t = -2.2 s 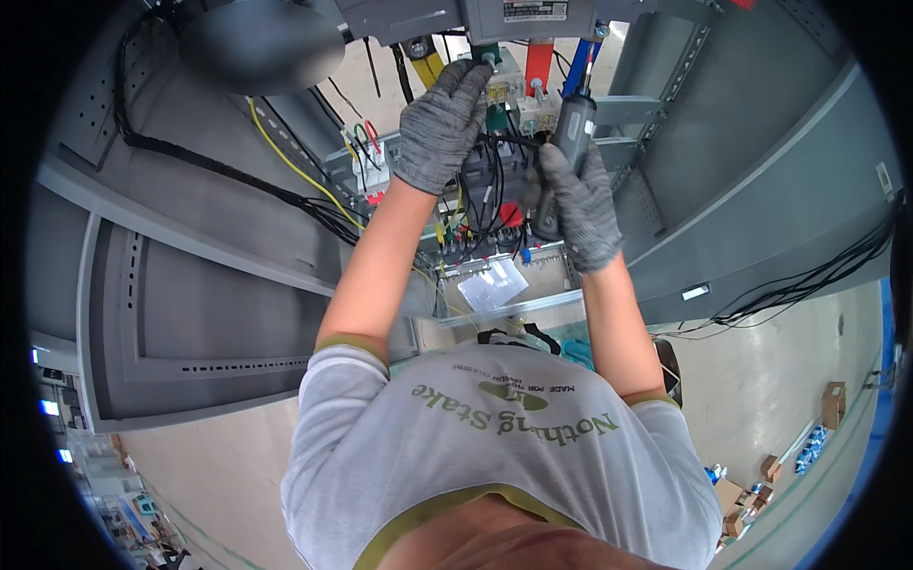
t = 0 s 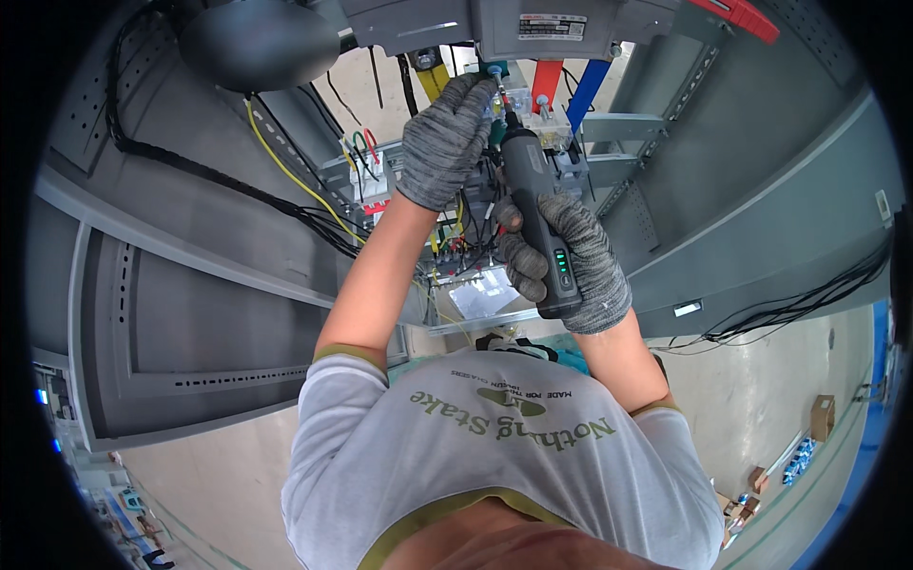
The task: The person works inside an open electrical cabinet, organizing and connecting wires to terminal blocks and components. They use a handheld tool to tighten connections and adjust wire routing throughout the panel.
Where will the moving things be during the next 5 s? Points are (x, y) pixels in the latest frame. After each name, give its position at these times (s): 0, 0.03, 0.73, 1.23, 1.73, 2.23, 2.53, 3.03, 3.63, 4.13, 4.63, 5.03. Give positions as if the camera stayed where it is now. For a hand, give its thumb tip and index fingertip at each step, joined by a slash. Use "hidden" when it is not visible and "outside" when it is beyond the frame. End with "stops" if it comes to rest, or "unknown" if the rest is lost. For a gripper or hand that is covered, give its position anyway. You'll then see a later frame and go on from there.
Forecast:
dark gray electric screwdriver: (534, 202) (533, 201) (533, 202) (540, 199) (529, 203) (599, 259) (578, 372) (618, 418) hidden hidden hidden hidden
black wire harness with yellow lead: (482, 168) (482, 168) (482, 168) (482, 168) (482, 168) (482, 168) (482, 168) (482, 168) (482, 168) (491, 154) (501, 132) (495, 131)
left hand: (485, 121)/(493, 84) (485, 121)/(493, 84) (486, 121)/(492, 79) (491, 119)/(500, 68) (492, 115)/(501, 67) (469, 119)/(464, 69) (517, 309)/(526, 301) (537, 384)/(545, 380) (526, 329)/(528, 312) (434, 146)/(443, 124) (447, 129)/(442, 115) (445, 123)/(435, 113)
right hand: (550, 193)/(516, 193) (550, 192)/(519, 195) (545, 194)/(515, 194) (543, 192)/(513, 187) (527, 187)/(511, 188) (575, 273)/(587, 234) (573, 370)/(574, 367) (613, 426)/(620, 423) (622, 395)/(636, 390) (528, 172)/(534, 151) (537, 113)/(545, 103) (533, 109)/(538, 102)

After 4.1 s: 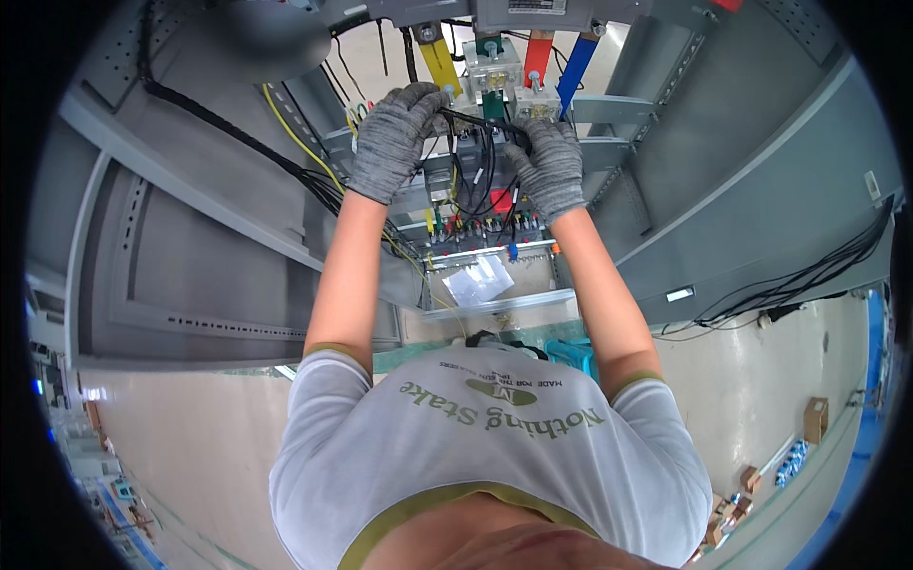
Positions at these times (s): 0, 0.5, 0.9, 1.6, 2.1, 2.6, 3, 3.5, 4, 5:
black wire harness with yellow lead: (482, 124) (492, 105) stops
left hand: (430, 117)/(439, 96) (443, 102)/(438, 90) (441, 97)/(432, 88) (436, 97)/(431, 85) (432, 99)/(429, 89) (436, 99)/(433, 88) (432, 96)/(430, 87) (434, 98)/(434, 89) (434, 103)/(430, 91) (441, 107)/(436, 97)
right hand: (518, 143)/(523, 124) (527, 90)/(534, 81) (523, 87)/(528, 81) (529, 79)/(529, 74) (531, 79)/(533, 76) (536, 78)/(536, 74) (530, 77)/(533, 75) (530, 78)/(532, 75) (532, 82)/(533, 80) (547, 92)/(549, 91)

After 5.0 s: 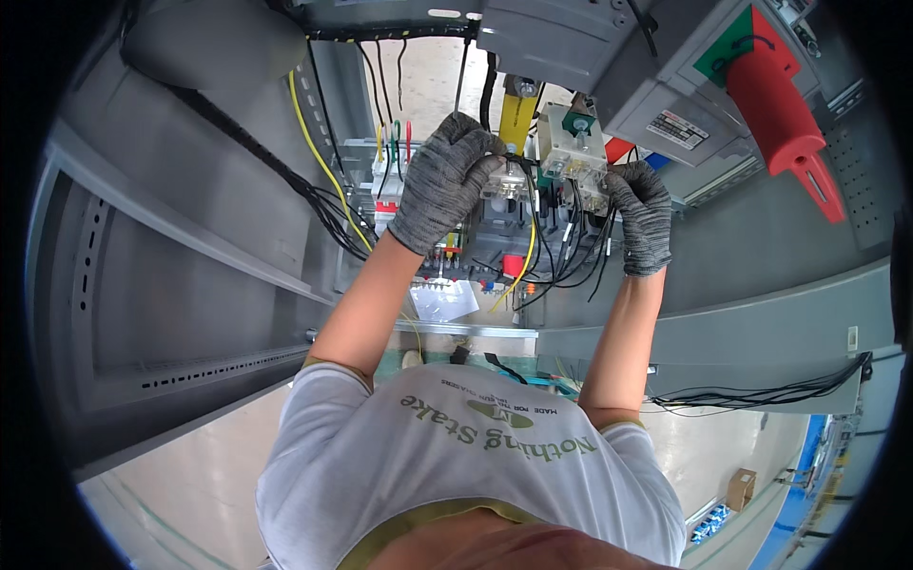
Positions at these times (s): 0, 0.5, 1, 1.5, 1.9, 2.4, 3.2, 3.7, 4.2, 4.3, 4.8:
black wire harness with yellow lead: (549, 178) (558, 178) (549, 171) (545, 172) (539, 190) (536, 165) (544, 163) (555, 172) stops
left hand: (496, 159)/(495, 146) (506, 147)/(499, 134) (503, 148)/(491, 127) (518, 145)/(507, 123) (524, 140)/(501, 103) (501, 158)/(476, 135) (490, 191)/(485, 171) (513, 199)/(513, 185) (507, 195)/(511, 184) (508, 197)/(510, 184) (507, 211)/(497, 185)
right hand: (607, 178)/(610, 179) (611, 175)/(609, 168) (607, 169)/(606, 163) (593, 150)/(596, 145) (579, 145)/(582, 141) (585, 147)/(588, 136) (589, 152)/(590, 142) (600, 213)/(593, 210) (593, 203)/(586, 200) (600, 206)/(588, 209) (600, 204)/(605, 205)

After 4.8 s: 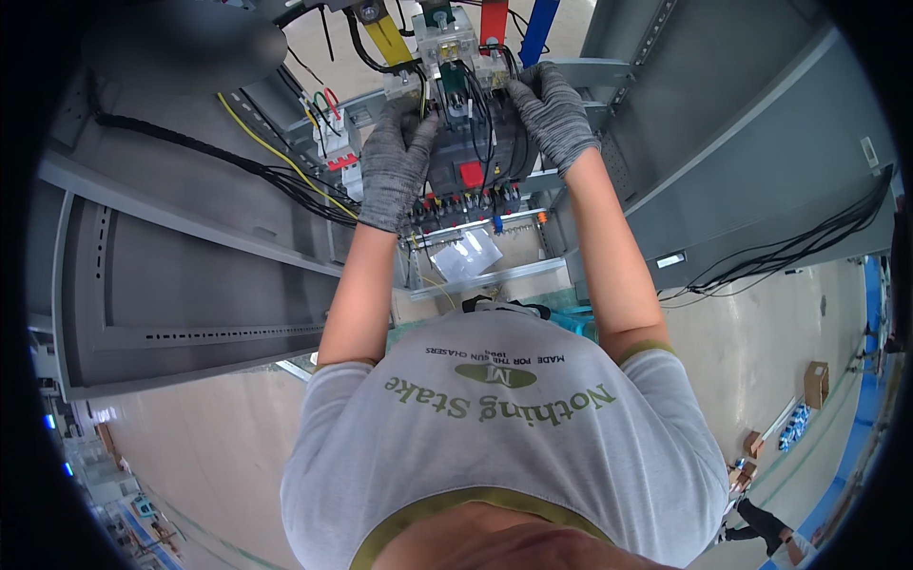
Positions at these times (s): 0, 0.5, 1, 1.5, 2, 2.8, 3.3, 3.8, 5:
black wire harness with yellow lead: (459, 71) (449, 74) (451, 71) (460, 68) (465, 72) (427, 68) (427, 70) (435, 73) (424, 93)
left hand: (428, 124)/(415, 107) (421, 161)/(415, 147) (406, 180)/(403, 166) (393, 63)/(393, 65) (399, 54)/(404, 61) (409, 75)/(403, 59) (412, 71)/(403, 65) (411, 89)/(394, 75) (403, 111)/(409, 99)
right hand: (512, 83)/(522, 83) (499, 48)/(497, 43) (497, 45)/(503, 44) (517, 45)/(519, 45) (517, 46)/(518, 45) (435, 91)/(442, 74) (412, 99)/(428, 70) (430, 107)/(432, 83) (434, 98)/(438, 92)

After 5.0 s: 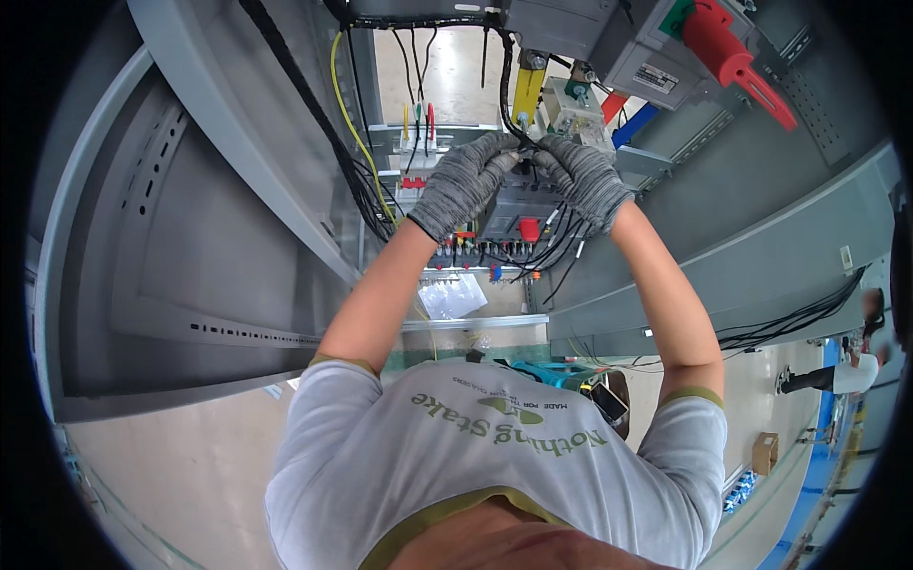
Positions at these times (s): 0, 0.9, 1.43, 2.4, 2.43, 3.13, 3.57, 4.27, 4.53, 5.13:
black wire harness with yellow lead: (531, 145) (532, 125) (547, 129) stops
left hand: (510, 156)/(511, 144) (503, 107)/(496, 108) (515, 116)/(502, 110) (506, 108)/(494, 107) (506, 108)/(493, 107) (507, 126)/(511, 112) (512, 116)/(505, 103) (510, 112)/(499, 94) (508, 115)/(499, 101) (514, 115)/(505, 103)
right hand: (541, 154)/(539, 148) (546, 129)/(591, 127) (580, 145)/(612, 132) (590, 124)/(589, 117) (590, 123)/(589, 116) (587, 123)/(586, 119) (586, 124)/(587, 121) (582, 118)/(587, 106) (578, 117)/(584, 114) (582, 119)/(585, 117)

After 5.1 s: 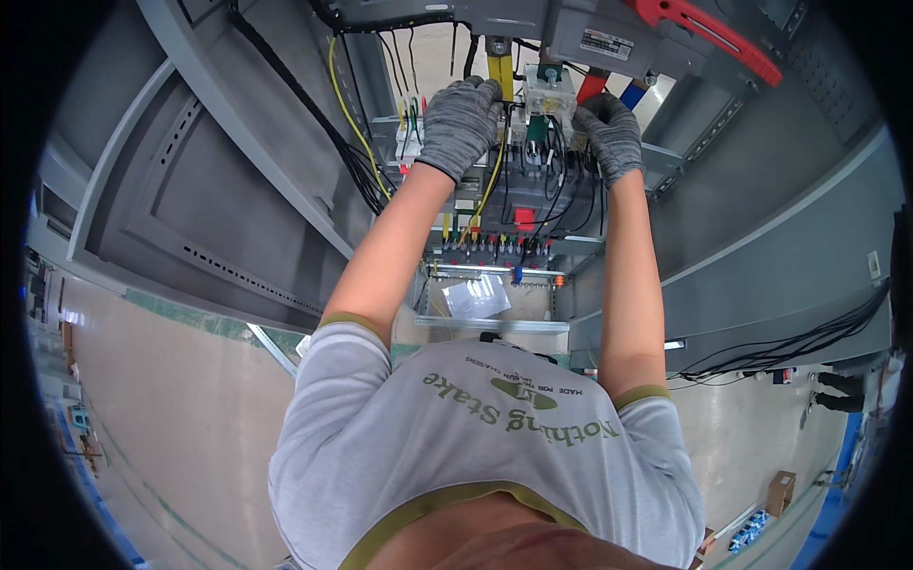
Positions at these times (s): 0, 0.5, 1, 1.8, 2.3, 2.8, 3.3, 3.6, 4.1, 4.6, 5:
black wire harness with yellow lead: (536, 121) (546, 123) (540, 122) (536, 123) (535, 118) (533, 118) (540, 119) (538, 121) (538, 120) (532, 141) (531, 147)
left hand: (500, 105)/(494, 96) (489, 131)/(487, 124) (513, 140)/(524, 146) (497, 143)/(517, 150) (478, 137)/(478, 129) (481, 94)/(475, 86) (493, 95)/(487, 92) (494, 95)/(490, 91) (494, 88)/(490, 90) (480, 103)/(476, 87) (535, 186)/(538, 173)
right hand: (576, 110)/(580, 109) (595, 119)/(597, 116) (596, 117)/(597, 116) (586, 115)/(589, 113) (583, 115)/(585, 112) (581, 115)/(583, 112) (587, 118)/(590, 116) (595, 131)/(595, 119) (590, 137)/(591, 135) (594, 161)/(579, 159) (575, 166)/(563, 175)

